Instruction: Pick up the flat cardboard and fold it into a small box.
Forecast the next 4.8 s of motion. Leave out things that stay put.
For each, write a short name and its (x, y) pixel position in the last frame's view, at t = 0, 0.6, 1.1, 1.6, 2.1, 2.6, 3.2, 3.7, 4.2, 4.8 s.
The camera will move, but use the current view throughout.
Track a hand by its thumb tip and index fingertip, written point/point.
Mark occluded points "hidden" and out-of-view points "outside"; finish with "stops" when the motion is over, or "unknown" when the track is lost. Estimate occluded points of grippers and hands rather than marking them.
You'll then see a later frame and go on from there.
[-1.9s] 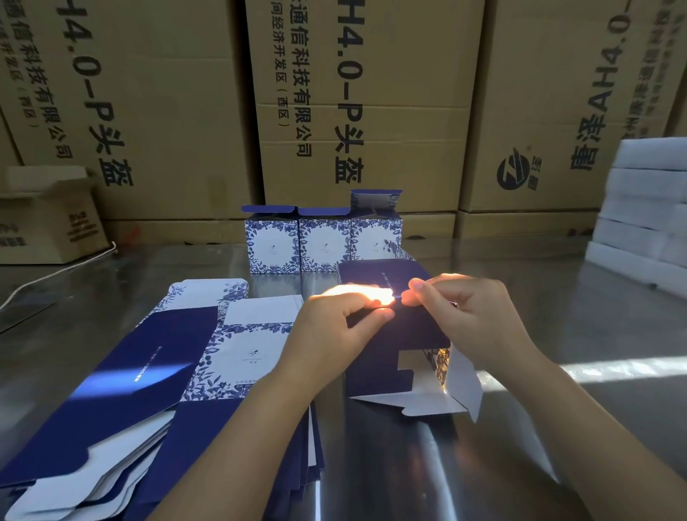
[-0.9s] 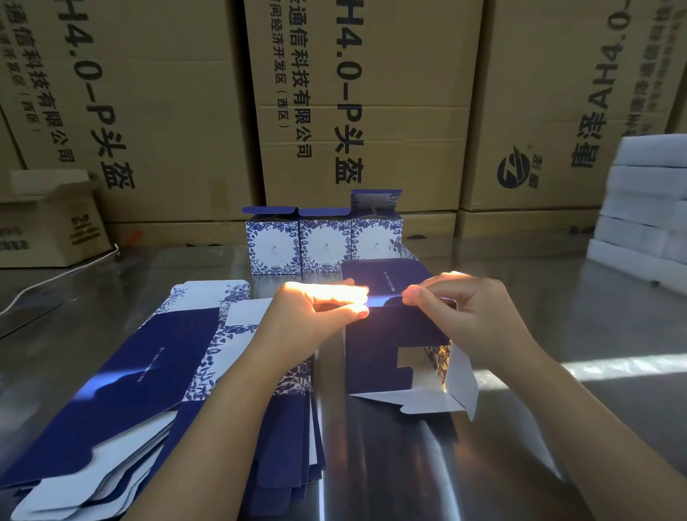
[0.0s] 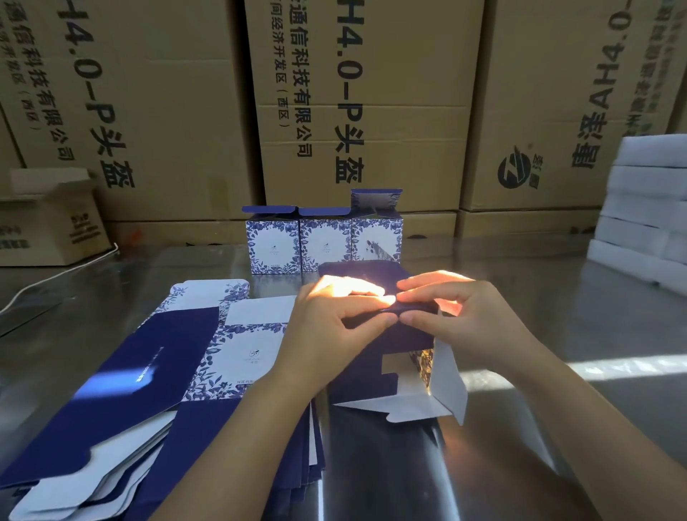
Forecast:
blue floral cardboard box: (383, 335) (377, 332) (359, 315) (359, 302) (377, 293) (382, 304) (395, 304) (396, 303) (398, 321) (397, 327)
left hand: (397, 312)/(397, 294) (385, 304)/(385, 301) (353, 286)/(344, 273) (335, 274)/(331, 251) (355, 297)/(357, 266) (383, 307)/(365, 256) (372, 298)/(357, 260) (334, 285)/(342, 287) (336, 279)/(348, 267) (390, 309)/(391, 297)
right hand: (400, 315)/(395, 296) (412, 294)/(406, 290) (402, 386)/(396, 374) (396, 329)/(396, 333) (425, 271)/(415, 254) (407, 288)/(412, 270) (418, 276)/(432, 264) (423, 282)/(430, 255) (393, 314)/(392, 301) (400, 317)/(393, 303)

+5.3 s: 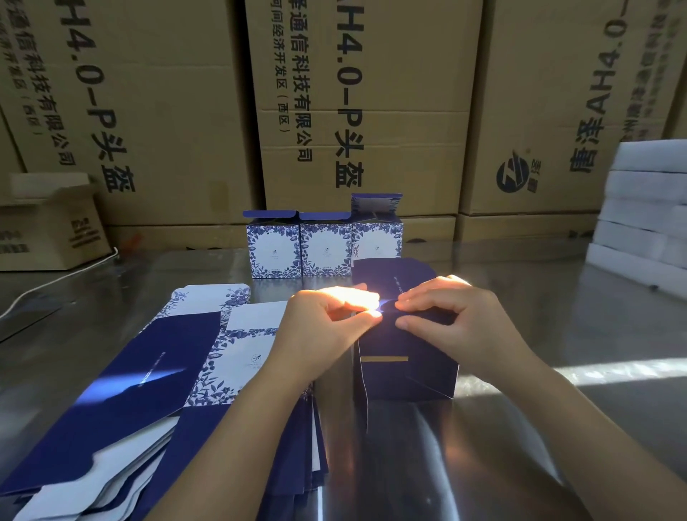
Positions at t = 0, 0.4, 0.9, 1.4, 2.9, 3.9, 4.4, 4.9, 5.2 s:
left hand: (377, 313)/(379, 305) (376, 307)/(375, 312) (372, 306)/(374, 294) (371, 305)/(374, 298) (386, 310)/(387, 305) (372, 308)/(385, 307) (360, 308)/(345, 337) (361, 304)/(360, 315) (356, 306)/(386, 300)
right hand: (398, 322)/(393, 307) (394, 313)/(395, 310) (397, 307)/(401, 308) (404, 314)/(404, 306) (393, 307)/(386, 308) (409, 312)/(408, 301) (422, 309)/(420, 295) (419, 308)/(417, 295) (425, 310)/(420, 293)

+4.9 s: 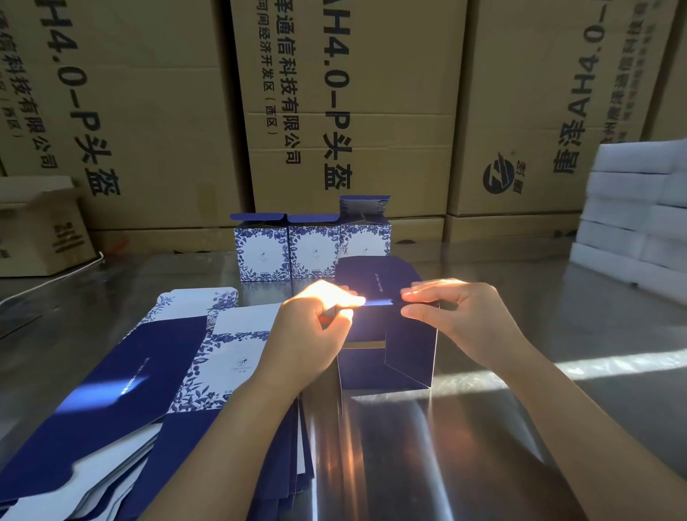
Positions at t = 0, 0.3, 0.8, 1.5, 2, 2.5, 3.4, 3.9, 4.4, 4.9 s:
left hand: (347, 306)/(346, 317) (341, 308)/(371, 302) (344, 307)/(373, 299) (341, 307)/(347, 311) (340, 307)/(350, 309) (340, 308)/(341, 315) (341, 308)/(353, 307) (341, 308)/(345, 311) (343, 308)/(362, 301) (342, 308)/(346, 311)
right hand: (403, 309)/(401, 296) (410, 311)/(404, 294) (415, 309)/(407, 295) (417, 304)/(416, 295) (427, 303)/(422, 292) (432, 300)/(424, 295) (432, 301)/(424, 297) (434, 306)/(424, 301) stops

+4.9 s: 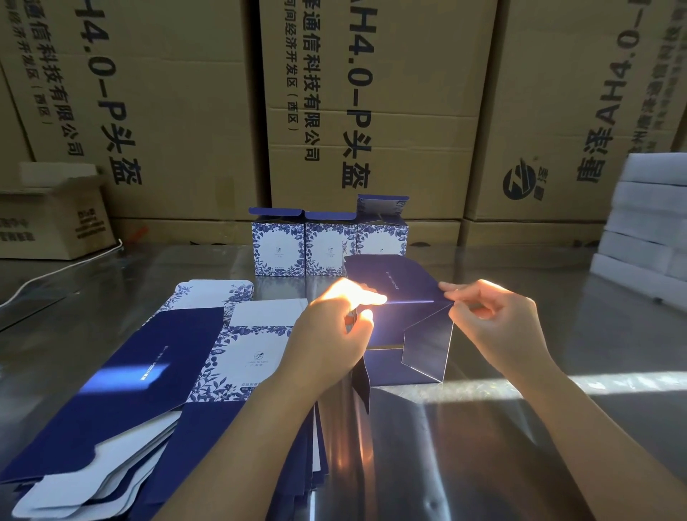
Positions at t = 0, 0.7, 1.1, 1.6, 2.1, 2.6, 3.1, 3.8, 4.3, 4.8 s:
blue floral cardboard box: (397, 318) (394, 316) (394, 314) (376, 306) (389, 319) (392, 320) (398, 323) (411, 326) stops
left hand: (361, 307)/(364, 311) (331, 306)/(346, 269) (349, 317)/(358, 307) (341, 279)/(322, 258) (355, 297)/(364, 286) (380, 308)/(388, 296) (387, 313)/(390, 303) (390, 320)/(392, 318) (394, 315)/(395, 317) (397, 313)/(398, 312)
right hand: (452, 310)/(445, 308) (425, 308)/(421, 285) (436, 301)/(427, 282) (426, 312)/(428, 319) (448, 298)/(432, 333) (413, 312)/(406, 301) (408, 316)/(404, 308) (416, 322)/(409, 316) (402, 318)/(397, 314) (407, 319)/(397, 313)

